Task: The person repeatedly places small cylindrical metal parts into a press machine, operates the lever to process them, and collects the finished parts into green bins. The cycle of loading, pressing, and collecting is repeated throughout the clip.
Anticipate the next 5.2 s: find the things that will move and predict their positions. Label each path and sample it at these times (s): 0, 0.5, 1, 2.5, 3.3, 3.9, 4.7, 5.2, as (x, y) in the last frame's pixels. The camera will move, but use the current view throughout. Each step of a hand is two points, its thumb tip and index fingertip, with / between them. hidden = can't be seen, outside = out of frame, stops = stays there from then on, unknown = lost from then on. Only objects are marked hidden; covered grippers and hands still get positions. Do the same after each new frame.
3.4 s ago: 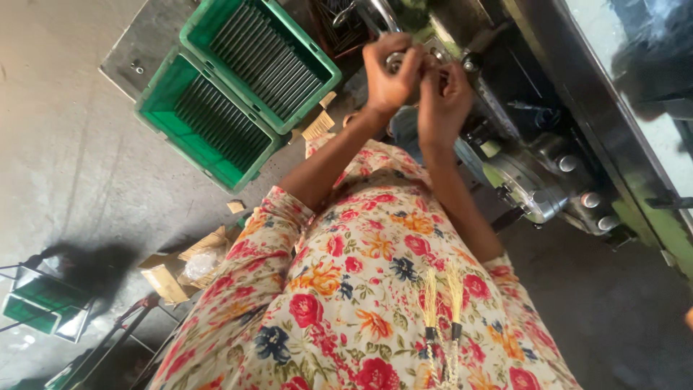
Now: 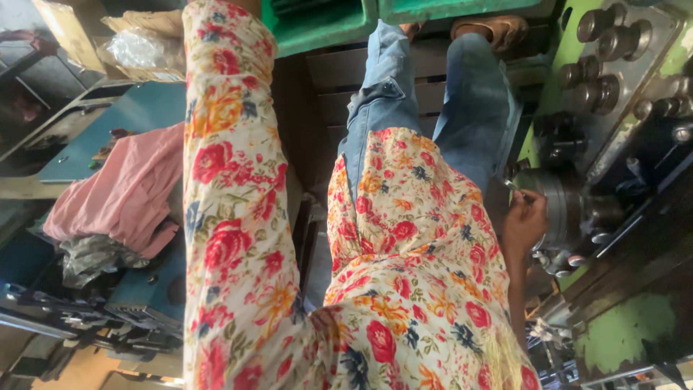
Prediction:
cylindrical steel rod: hidden hidden hidden (651, 246) (644, 189) (674, 287) outside outside
small metal ring clamp with pin: (513, 187) (514, 194) (525, 162) (627, 242) (566, 256) outside outside outside
right hand: (519, 194)/(523, 194) (521, 198)/(526, 198) (528, 161)/(534, 165) (615, 247)/(628, 255) (550, 234)/(535, 242) (671, 303)/(688, 306) outside outside

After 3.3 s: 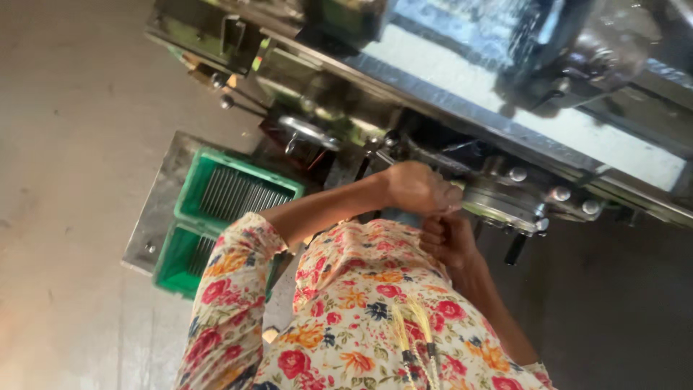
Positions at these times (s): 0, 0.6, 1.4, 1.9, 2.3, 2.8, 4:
steel lever with black knob: hidden outside outside outside outside outside (650, 47)
cylindrical steel rod: (387, 160) (430, 161) (463, 139) (482, 119) (498, 99) (499, 63) outside
small metal ring clamp with pin: (453, 204) (453, 133) (492, 110) (495, 108) (519, 78) (520, 20) outside
left hand: (451, 206)/(442, 196) (468, 129)/(457, 144) (517, 119)/(494, 120) (512, 128)/(489, 130) (536, 103)/(506, 121) (536, 20)/(523, 38) outside
right hand: (439, 207)/(442, 219) (473, 157)/(479, 148) (511, 140)/(521, 133) (524, 138)/(528, 120) (555, 97)/(600, 108) (664, 63)/(678, 95) (658, 90)/(671, 88)

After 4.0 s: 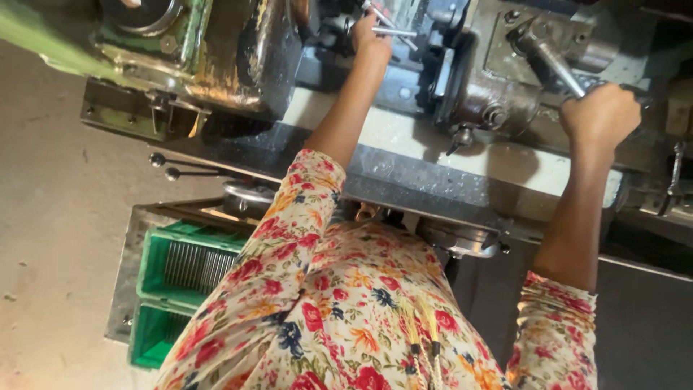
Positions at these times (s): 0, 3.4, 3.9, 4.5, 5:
steel lever with black knob: (561, 69) (574, 75) (574, 75) hidden hidden
cylindrical steel rod: (392, 32) (368, 51) (219, 128) (244, 209) (245, 249)
small metal ring clamp with pin: (350, 28) (324, 27) (222, 116) (258, 201) (260, 238)
left hand: outside (351, 2)/(356, 9) (246, 123)/(236, 122) (270, 185)/(275, 202) (271, 225)/(262, 231)
right hand: (582, 106)/(595, 103) (531, 247)/(537, 243) (430, 182)/(436, 180) (298, 183)/(294, 192) (295, 212)/(294, 224)

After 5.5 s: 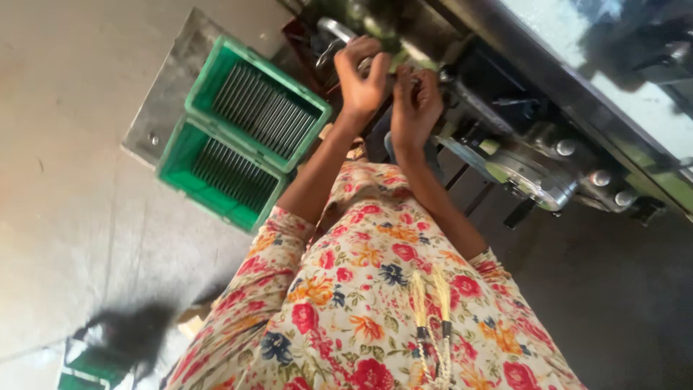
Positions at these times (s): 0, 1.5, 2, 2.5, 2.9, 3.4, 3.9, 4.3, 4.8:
cylindrical steel rod: hidden hidden hidden hidden (436, 78) (427, 92) (420, 118) (383, 138) (385, 109)
small metal ring clamp with pin: (394, 75) (494, 180) (485, 202) (443, 159) (439, 68) (447, 95) (432, 122) (419, 108) (399, 93)
right hand: (403, 68)/(405, 83) (497, 177)/(501, 175) (495, 201)/(498, 200) (451, 157)/(456, 155) (443, 69)/(452, 66) (460, 104)/(463, 99) (440, 124)/(439, 133) (433, 117)/(433, 113) (421, 112)/(425, 111)

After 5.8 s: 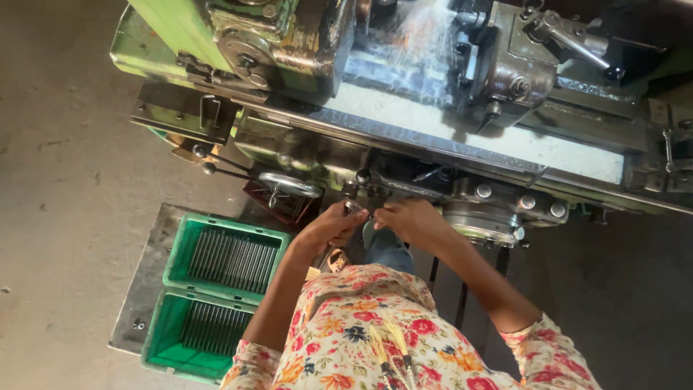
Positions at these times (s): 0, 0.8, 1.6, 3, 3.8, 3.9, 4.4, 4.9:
steel lever with black knob: (580, 49) (580, 49) hidden (549, 87) (558, 72) stops
cylindrical steel rod: hidden hidden hidden (431, 34) (425, 47) (424, 47) (417, 48) (413, 39)
cylindrical steel rod: (346, 214) (374, 207) (401, 156) hidden (423, 37) (424, 39) (419, 38) (415, 31)
small metal ring clamp with pin: (354, 207) (378, 178) (415, 110) (397, 21) (401, 26) (402, 27) (398, 25) (393, 19)
left hand: (366, 213)/(359, 217) (389, 181)/(385, 192) (413, 120)/(405, 132) outside/(415, 1) (405, 14)/(402, 14) (406, 14)/(403, 14) (402, 14)/(402, 15) (398, 6)/(399, 9)
right hand: (385, 226)/(380, 219) (407, 185)/(413, 174) (446, 131)/(458, 127) (568, 115)/(579, 116) (587, 95)/(586, 90) (588, 96)/(589, 88) (594, 92)/(596, 87) (592, 93)/(595, 87)

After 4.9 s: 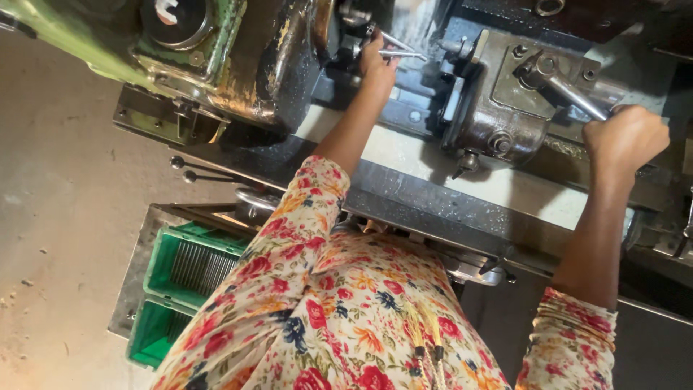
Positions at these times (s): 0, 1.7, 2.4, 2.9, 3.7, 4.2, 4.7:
steel lever with black knob: (577, 99) (561, 111) (557, 114) (572, 108) (594, 100) hidden hidden
cylindrical steel rod: (396, 53) (405, 43) (406, 47) (406, 46) (295, 98) (300, 200) (277, 222)
small metal ring clamp with pin: (358, 51) hidden hidden hidden (292, 88) (309, 195) (313, 233)
left hand: (377, 15)/(380, 16) (378, 13)/(384, 18) (379, 25)/(382, 27) (380, 21)/(382, 23) (314, 103)/(300, 93) (310, 193)/(310, 201) (313, 232)/(300, 231)
right hand: (608, 130)/(614, 123) (581, 147)/(591, 147) (575, 144)/(592, 148) (596, 139)/(611, 127) (459, 218)/(466, 212) (344, 191)/(337, 200) (325, 218)/(332, 228)

